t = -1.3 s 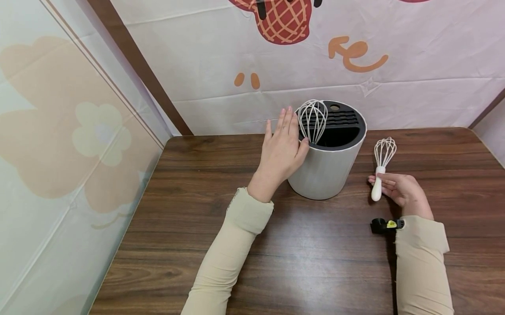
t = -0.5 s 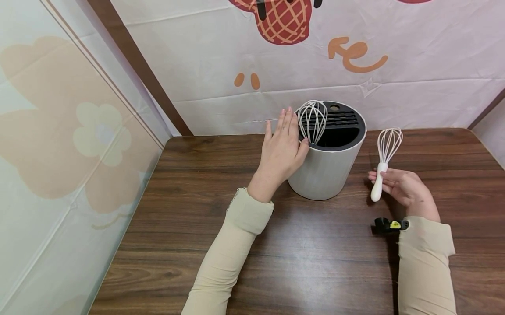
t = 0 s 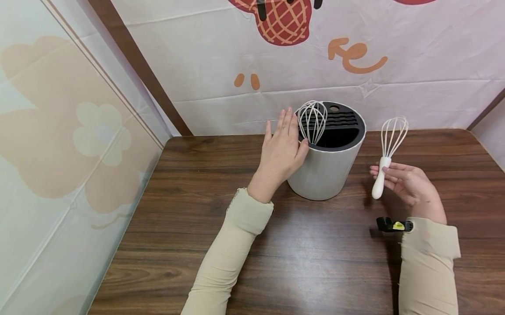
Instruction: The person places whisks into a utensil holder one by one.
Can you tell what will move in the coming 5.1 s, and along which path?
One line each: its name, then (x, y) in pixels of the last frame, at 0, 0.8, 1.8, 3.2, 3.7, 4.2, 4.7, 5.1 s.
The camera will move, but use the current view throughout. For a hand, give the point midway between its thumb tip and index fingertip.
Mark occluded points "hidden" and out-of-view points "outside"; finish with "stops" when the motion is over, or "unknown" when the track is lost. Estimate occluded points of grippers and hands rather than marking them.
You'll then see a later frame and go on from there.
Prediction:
white whisk: (387, 157) (392, 147) (392, 141) (383, 125) (379, 120) (378, 115) (376, 109) (376, 107)
right hand: (370, 167) (375, 160) (372, 155) (362, 142) (359, 137) (357, 132) (355, 128) (355, 125)

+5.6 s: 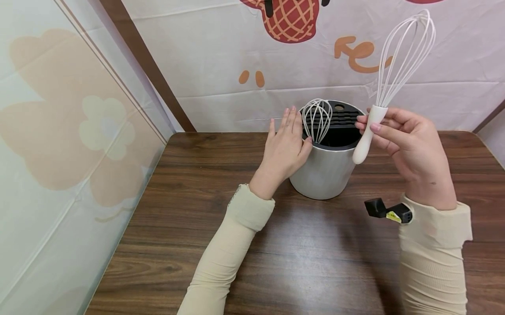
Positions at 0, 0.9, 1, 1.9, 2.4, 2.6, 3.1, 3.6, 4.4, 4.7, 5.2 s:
white whisk: (382, 103) (380, 92) (379, 90) (373, 89) (371, 97) (370, 100) (368, 110) (365, 114) (361, 123) stops
right hand: (359, 121) (355, 108) (355, 107) (349, 103) (348, 106) stops

